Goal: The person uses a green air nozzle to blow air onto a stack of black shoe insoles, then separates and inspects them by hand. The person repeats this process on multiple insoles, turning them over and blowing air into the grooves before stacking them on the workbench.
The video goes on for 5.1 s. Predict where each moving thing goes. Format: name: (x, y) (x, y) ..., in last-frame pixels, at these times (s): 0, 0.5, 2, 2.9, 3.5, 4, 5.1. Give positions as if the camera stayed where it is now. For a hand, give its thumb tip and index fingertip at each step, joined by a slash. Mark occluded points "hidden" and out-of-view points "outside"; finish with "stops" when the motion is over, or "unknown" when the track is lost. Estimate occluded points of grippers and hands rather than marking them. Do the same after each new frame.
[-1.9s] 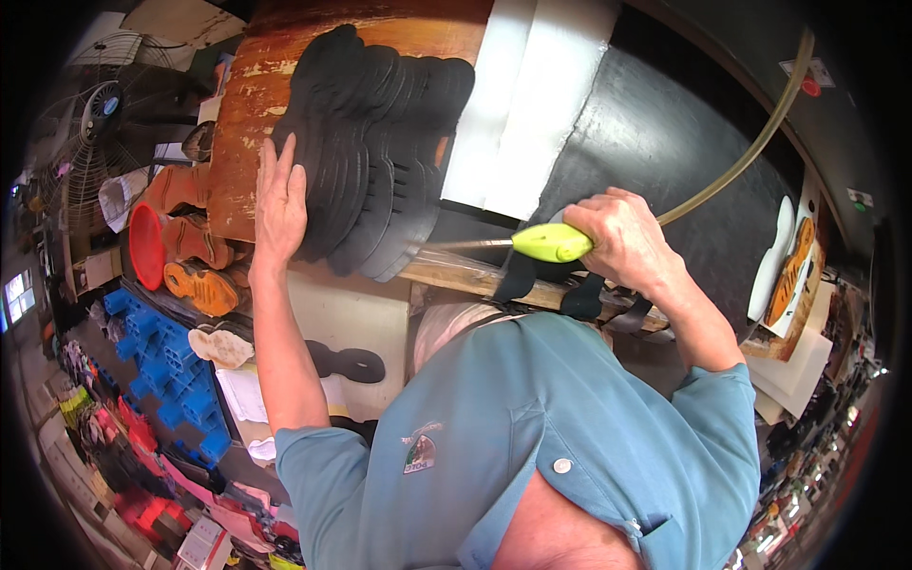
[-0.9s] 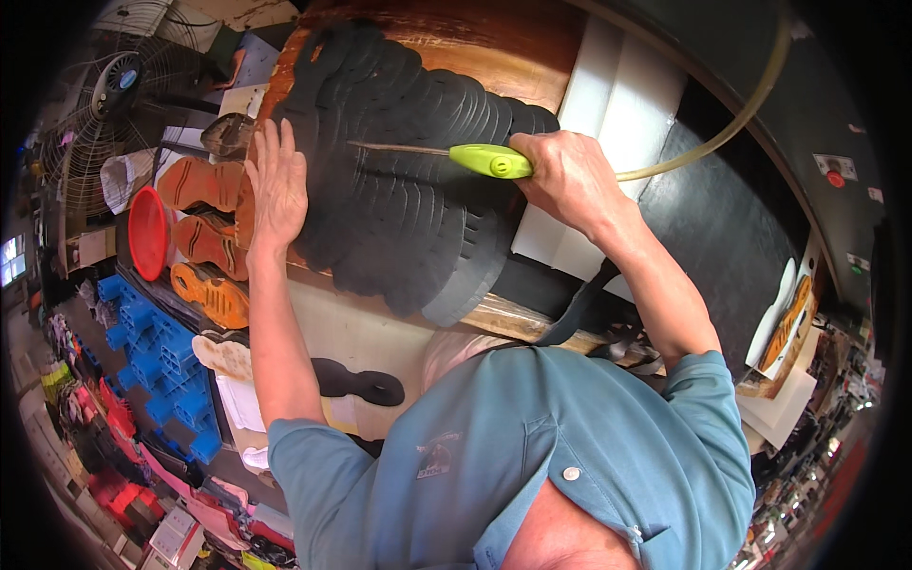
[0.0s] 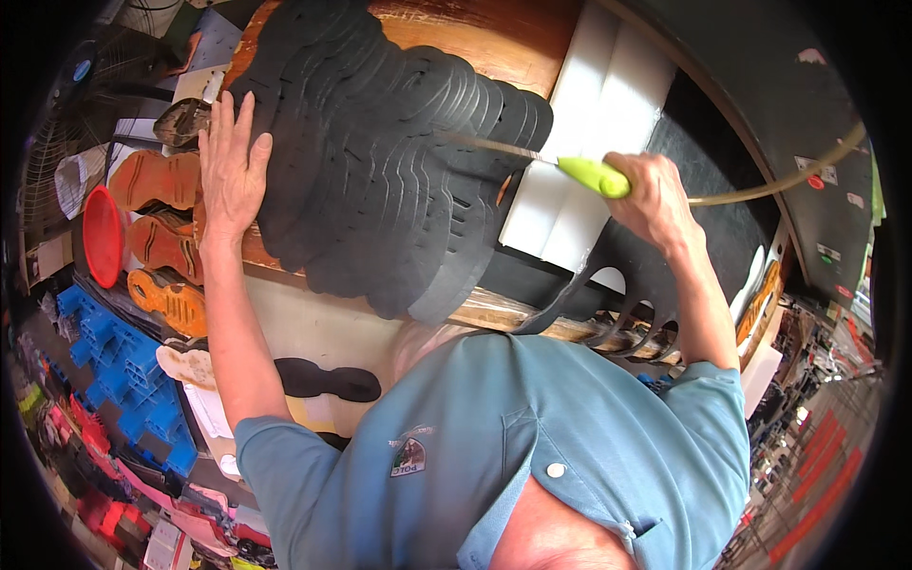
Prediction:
green air nozzle: (593, 177) (642, 249) (550, 45) outside outside stops
thick stack of black insoles: (382, 160) (384, 162) hidden (380, 163) (330, 114) (366, 138) (370, 164)
left hand: (263, 134)/(247, 93) (285, 143)/(258, 96) unknown
right hand: (608, 183)/(605, 179) (657, 250)/(661, 246) (556, 62)/(569, 20) (465, 223)/(452, 218) (335, 148)/(365, 118) (403, 176)/(405, 126) (430, 155)/(377, 100)

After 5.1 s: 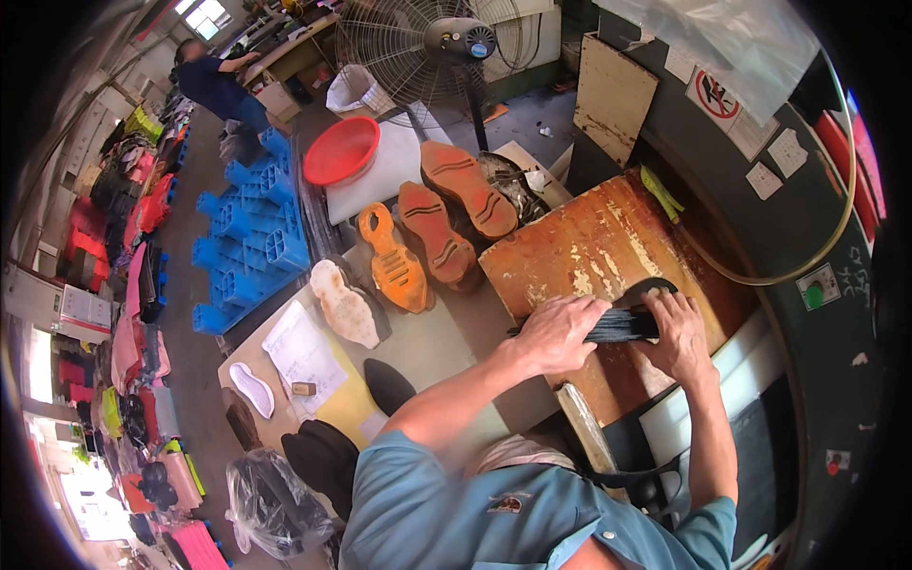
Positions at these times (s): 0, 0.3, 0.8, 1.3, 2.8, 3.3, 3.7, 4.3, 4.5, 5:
thick stack of black insoles: (616, 323) (611, 326) (610, 328) (599, 333) (607, 333) (449, 473) (305, 494) (321, 478) (317, 465) (317, 465)
stack of black insoles: (390, 388) (390, 388) (390, 388) (390, 388) (390, 388) (390, 388) (390, 388) (406, 408) (426, 394) (425, 398)
left hand: (588, 347)/(601, 306) (575, 340)/(589, 302) (577, 344)/(586, 302) (555, 347)/(558, 296) (579, 363)/(546, 326) (410, 475)/(397, 441) (264, 440)/(261, 427) (289, 428)/(283, 418) (281, 436)/(271, 428) (281, 460)/(268, 450)
right hand: (640, 345)/(645, 295) (640, 360)/(662, 286) (637, 361)/(656, 303) (630, 371)/(656, 313) (637, 367)/(655, 331) (500, 492)/(511, 455) (343, 516)/(367, 496) (395, 420)/(417, 390) (415, 401)/(440, 368) (406, 401)/(436, 372)

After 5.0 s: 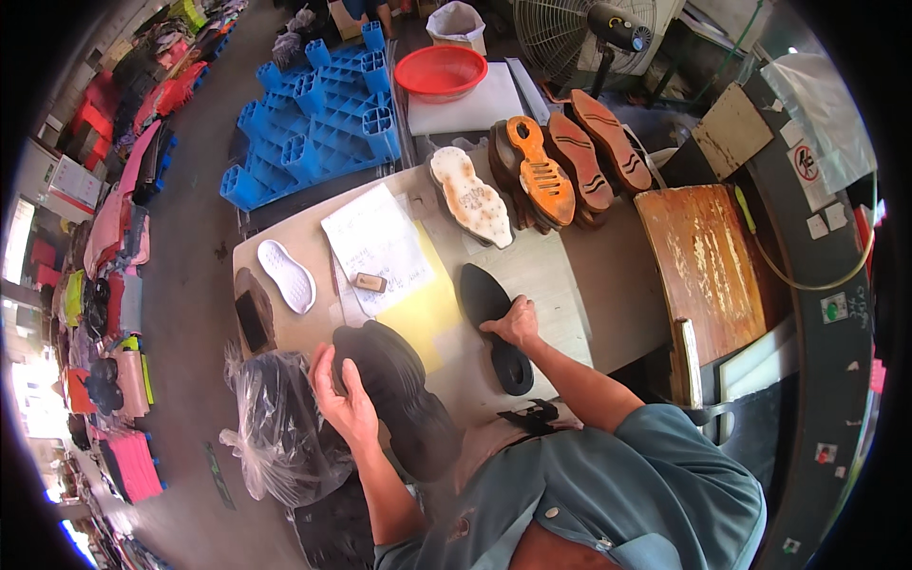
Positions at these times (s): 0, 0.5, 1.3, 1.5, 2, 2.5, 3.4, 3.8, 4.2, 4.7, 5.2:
green air nozzle: (744, 208) (744, 208) (744, 208) (744, 208) (744, 208) (744, 208) (744, 208) (737, 221) (725, 284) (757, 379) (763, 446)
stack of black insoles: (497, 328) (532, 330) (608, 350) (663, 356) (728, 347) (715, 331) (723, 349) (725, 345) (725, 346) (708, 356) (698, 352)
left hand: (346, 364)/(329, 348) (426, 372)/(422, 355) (588, 332)/(584, 320) (640, 328)/(631, 322) (725, 309)/(708, 285) (706, 329)/(705, 286) (723, 357)/(732, 319) (720, 348)/(724, 309) (743, 281)/(738, 293) (722, 374)/(732, 323) (718, 337)/(715, 313)
right hand: (479, 326)/(514, 303) (518, 344)/(531, 311) (588, 383)/(617, 337) (645, 386)/(674, 338) (728, 345)/(736, 328) (715, 342)/(720, 325) (760, 333)/(769, 325) (750, 283)/(752, 281) (731, 388)/(743, 365) (745, 398)/(751, 389) (746, 454)/(753, 456)

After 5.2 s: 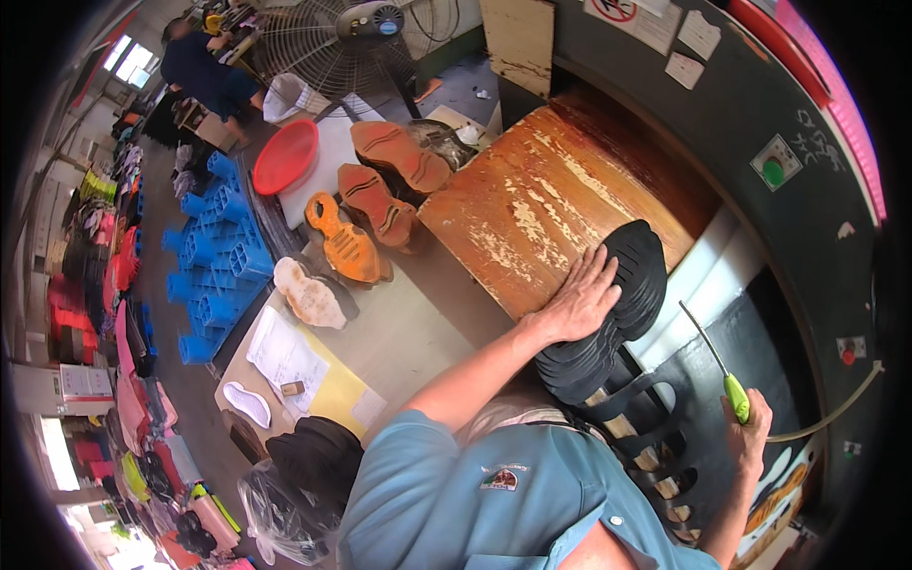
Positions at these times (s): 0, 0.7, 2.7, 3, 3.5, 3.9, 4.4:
green air nozzle: (737, 398) (701, 389) (692, 408) (697, 410) (699, 409) (693, 409) (675, 418)
stack of black insoles: (606, 313) (599, 307) (569, 286) (562, 281) (558, 275) (555, 271) (551, 265)
left hand: (615, 291)/(609, 257) (607, 291)/(601, 248) (583, 316)/(594, 247) (572, 307)/(579, 235) (566, 304)/(574, 228) unknown
right hand: (725, 404)/(736, 404) (702, 403)/(712, 401) (697, 421)/(706, 414) (702, 423)/(710, 420) (697, 429)/(704, 425) (693, 428)/(700, 422) (679, 438)/(686, 429)

